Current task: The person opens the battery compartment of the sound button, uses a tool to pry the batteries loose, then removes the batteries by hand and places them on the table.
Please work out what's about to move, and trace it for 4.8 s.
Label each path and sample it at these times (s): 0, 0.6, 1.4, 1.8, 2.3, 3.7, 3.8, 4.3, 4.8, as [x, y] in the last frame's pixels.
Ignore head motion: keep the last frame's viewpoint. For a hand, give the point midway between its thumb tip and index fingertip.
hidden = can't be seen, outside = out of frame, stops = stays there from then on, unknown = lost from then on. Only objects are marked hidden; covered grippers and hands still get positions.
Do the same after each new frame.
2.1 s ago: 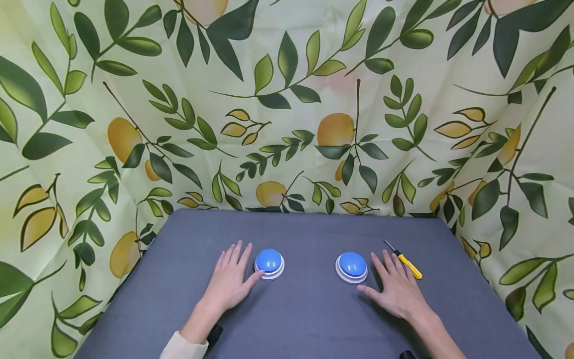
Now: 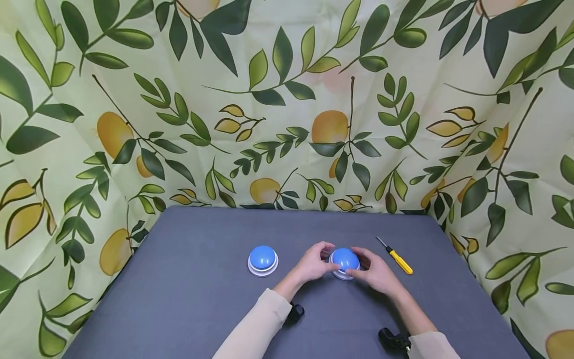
blue and white sound button: [343, 262] [343, 262] [328, 253] [320, 252] [309, 249] [308, 241] [309, 243] [311, 246] [314, 241]
left hand: [341, 259] [341, 263] [325, 251] [316, 251] [304, 249] [301, 243] [302, 243] [306, 248] [313, 244]
right hand: [352, 262] [351, 261] [338, 252] [330, 251] [318, 248] [318, 243] [320, 242] [321, 242] [325, 240]

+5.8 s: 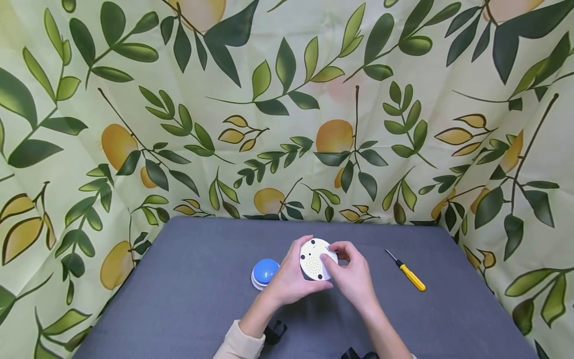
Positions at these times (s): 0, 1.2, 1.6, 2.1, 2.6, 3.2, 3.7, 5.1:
white battery cover: [325, 251] [324, 253] [332, 253] [338, 249] [341, 242] [338, 246] stops
right hand: [329, 254] [328, 256] [336, 253] [348, 249] [349, 242] [345, 245] [343, 245] [390, 262]

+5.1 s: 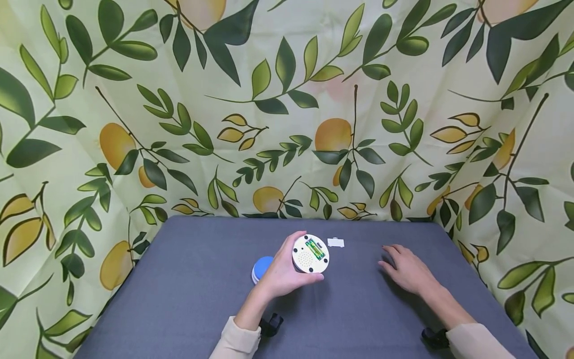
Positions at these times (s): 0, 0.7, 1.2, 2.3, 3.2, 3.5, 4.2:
yellow-handled screwdriver: hidden [403, 265] [402, 266] [394, 259] [380, 257] [376, 257] [366, 251]
right hand: [387, 258] [410, 271] [412, 274] [402, 261] [386, 257] [381, 257] [371, 253]

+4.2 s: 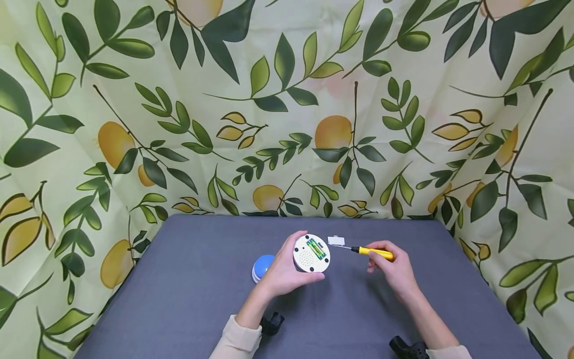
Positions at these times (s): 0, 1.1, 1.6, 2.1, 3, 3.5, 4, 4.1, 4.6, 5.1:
yellow-handled screwdriver: [366, 250] [359, 249] [359, 251] [355, 255] [354, 252] [353, 252] [350, 250] [351, 250] [354, 250] [355, 245]
right hand: [372, 252] [367, 251] [367, 250] [362, 254] [362, 248] [360, 251] [359, 252] [359, 252] [364, 250] [363, 246]

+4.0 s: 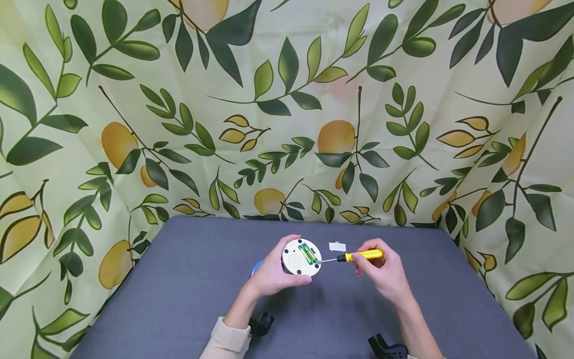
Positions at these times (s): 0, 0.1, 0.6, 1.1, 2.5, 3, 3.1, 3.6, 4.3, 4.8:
blue and white sound button: [301, 258] [301, 258] [302, 259] [304, 260] [311, 267] [310, 269] [310, 269] [312, 273] stops
green battery: [309, 253] [308, 252] [310, 254] [312, 255] [320, 265] [320, 267] [319, 267] [321, 271] stops
left hand: [309, 259] [308, 259] [309, 259] [312, 261] [317, 269] [317, 271] [317, 271] stops

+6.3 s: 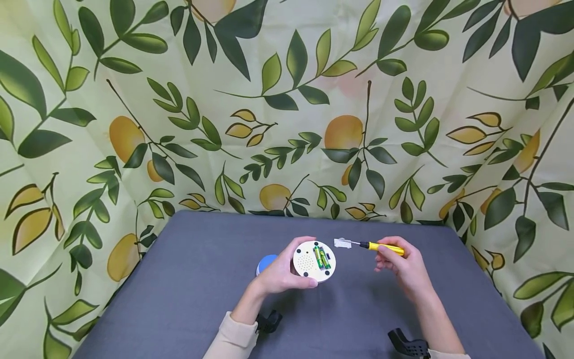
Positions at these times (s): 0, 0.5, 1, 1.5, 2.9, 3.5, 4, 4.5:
yellow-handled screwdriver: [375, 246] [386, 249] [401, 253] [413, 257] [406, 265] [403, 263] [400, 259] [400, 259]
right hand: [382, 249] [394, 250] [408, 252] [419, 257] [416, 264] [385, 253] [366, 258] [346, 265]

